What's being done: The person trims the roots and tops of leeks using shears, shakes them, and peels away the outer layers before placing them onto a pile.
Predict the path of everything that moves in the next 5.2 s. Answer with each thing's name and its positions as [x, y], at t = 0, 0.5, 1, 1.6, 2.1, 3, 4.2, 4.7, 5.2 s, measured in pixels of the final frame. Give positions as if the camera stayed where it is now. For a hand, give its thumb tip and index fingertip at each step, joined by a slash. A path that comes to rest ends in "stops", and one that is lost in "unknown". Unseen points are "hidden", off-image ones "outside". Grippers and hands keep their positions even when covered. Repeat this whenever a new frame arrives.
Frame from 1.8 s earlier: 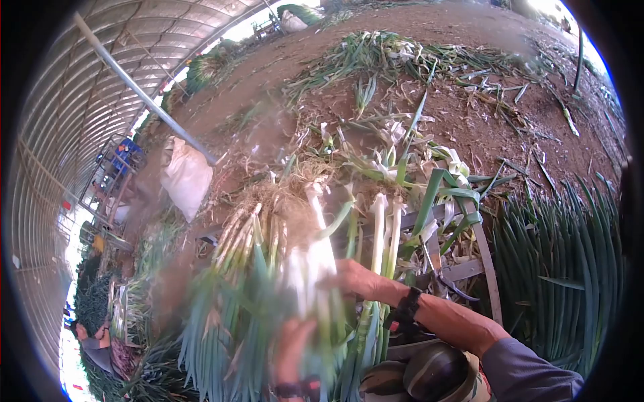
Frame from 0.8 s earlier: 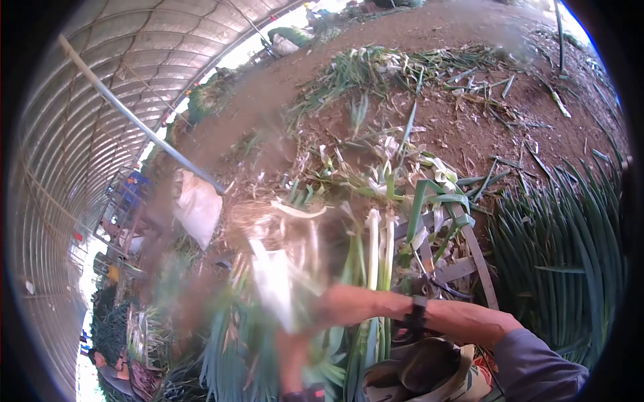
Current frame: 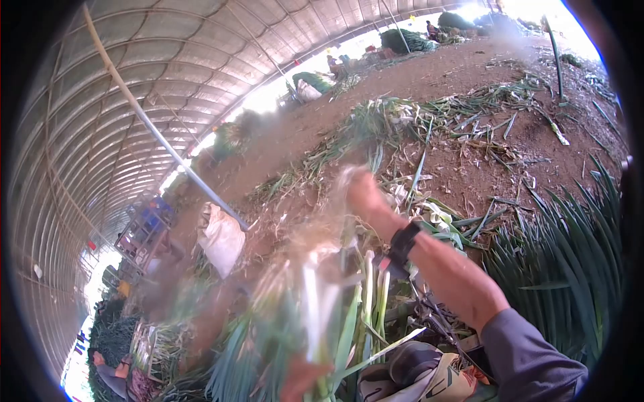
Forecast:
thick bunch of leeks: [312, 357] [323, 359] [338, 370] [345, 371] [352, 369] [352, 375] [349, 373] [280, 357] [160, 363]
left hand: [326, 366]/[322, 358] [334, 367]/[330, 371] [350, 376]/[337, 385] [358, 377]/[341, 371] [357, 380]/[341, 375] [363, 380]/[350, 376] [357, 382]/[342, 374] [297, 370]/[288, 361] [148, 340]/[142, 335]
right hand: [350, 182]/[342, 182] [351, 274]/[335, 261] [401, 151]/[393, 151] [361, 311]/[349, 307] [371, 210]/[371, 208] [348, 318]/[353, 313] [407, 174]/[397, 163] [333, 377]/[319, 357] [373, 352]/[376, 353]

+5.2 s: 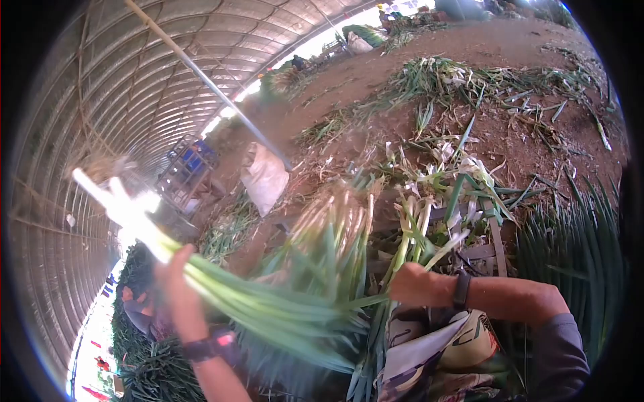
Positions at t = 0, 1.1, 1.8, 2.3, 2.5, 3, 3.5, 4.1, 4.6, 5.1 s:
thick bunch of leeks: [196, 273] [173, 306] [196, 314] [200, 311] [195, 308] [307, 197] [477, 251] hidden hidden hidden
left hand: [190, 247]/[183, 245] [175, 319]/[165, 275] [211, 341]/[201, 293] [222, 328]/[212, 290] [186, 288]/[175, 268] [307, 201]/[304, 183] [454, 265]/[455, 237] [438, 202]/[437, 173] [432, 242]/[435, 219] [391, 275]/[387, 267]
right hand: [406, 290]/[409, 291] [361, 278]/[348, 268] [317, 313]/[311, 310] [368, 291]/[367, 286] [415, 221]/[411, 207] [433, 198]/[418, 160] [476, 260]/[479, 248] unknown

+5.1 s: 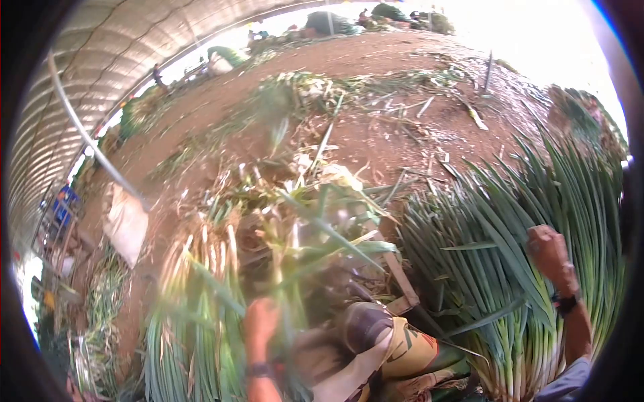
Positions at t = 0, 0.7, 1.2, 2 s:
pair of leeks: [292, 291] [292, 291] [286, 289] [279, 288]
left hand: [276, 310]/[269, 302] [272, 270]/[267, 270] [282, 291]/[270, 285] [269, 285]/[260, 271]
right hand: [533, 250]/[535, 236] [313, 270]/[298, 249] [290, 228]/[295, 226] [290, 268]/[295, 269]

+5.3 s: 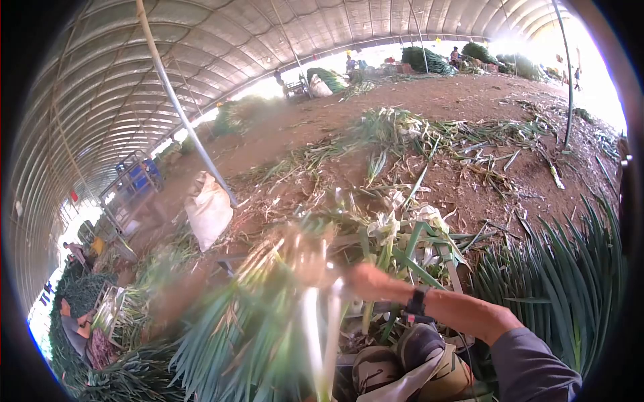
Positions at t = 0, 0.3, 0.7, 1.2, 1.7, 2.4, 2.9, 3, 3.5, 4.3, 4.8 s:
pair of leeks: [322, 377] [311, 384] [326, 379] [326, 378] [339, 377] [374, 319] [392, 327] [397, 328] [398, 332] [394, 338] [366, 346]
left hand: outside/[330, 397] outside outside [338, 392]/[324, 389] [348, 391]/[334, 382] [371, 338]/[373, 323] [371, 331]/[369, 312] [385, 336]/[385, 326] [384, 336]/[379, 339] [334, 366]/[318, 358] [382, 362]/[378, 363]
right hand: [349, 270]/[345, 263] [389, 226]/[381, 219] [345, 280]/[347, 277] [363, 277]/[346, 253] [403, 240]/[400, 238] [406, 323]/[393, 302] [448, 307]/[435, 295] [448, 308]/[434, 296] [444, 310]/[434, 303] [448, 335]/[444, 319] [443, 333]/[440, 319]

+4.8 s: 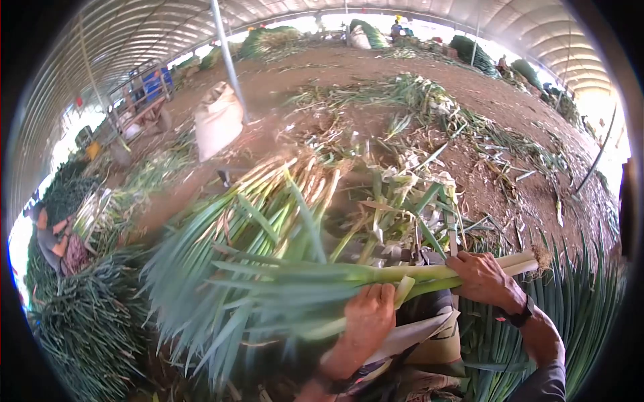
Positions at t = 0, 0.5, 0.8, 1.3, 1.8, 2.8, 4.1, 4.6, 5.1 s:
pair of leeks: [377, 278] [373, 287] [407, 266] hidden hidden hidden hidden hidden hidden
dark-handled shears: hidden hidden hidden hidden hidden [430, 266] [399, 240] [396, 244] [400, 249]
long loose leek leaf: hidden hidden hidden hidden hidden hidden [348, 219] [351, 226] [348, 147]
left hand: [390, 301]/[388, 300] [386, 311]/[385, 301] [297, 316]/[297, 314] unknown
right hand: [454, 286]/[455, 270] [456, 278]/[454, 268] [481, 267]/[482, 252] unknown

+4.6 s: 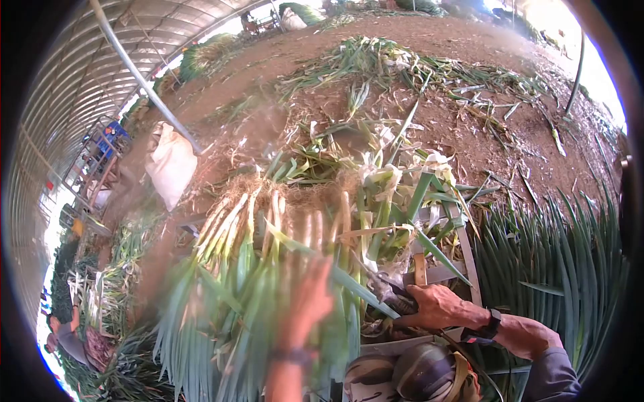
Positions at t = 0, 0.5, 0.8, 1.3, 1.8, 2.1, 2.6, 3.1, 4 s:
dark-handled shears: [392, 289] [399, 295] [394, 305] [370, 274] [358, 252] [357, 242] [386, 288] [376, 297] [377, 299]
single leek with roots: [342, 281] [342, 281] [342, 281] [329, 278] [332, 275] [332, 271] [365, 291] [360, 285] [360, 285]
single leek with roots: [315, 291] [315, 291] [315, 291] [315, 291] [315, 291] [315, 291] [315, 291] [318, 291] [327, 284]
long loose leek leaf: [332, 269] [292, 173] [284, 203] hidden hidden hidden hidden hidden hidden
left hand: [328, 289]/[325, 259] [276, 211]/[253, 195] [343, 294]/[337, 274] [337, 296]/[335, 285] [342, 276]/[333, 272] [346, 278]/[335, 271] [369, 292]/[356, 286] [334, 289]/[318, 286] [311, 276]/[309, 277]
right hand: [401, 324]/[416, 301] [409, 329]/[425, 305] [402, 334]/[418, 313] [383, 306]/[396, 282] [370, 279]/[386, 263] [365, 268]/[384, 255] [402, 318]/[416, 294] [393, 329]/[406, 304] [392, 328]/[403, 303]

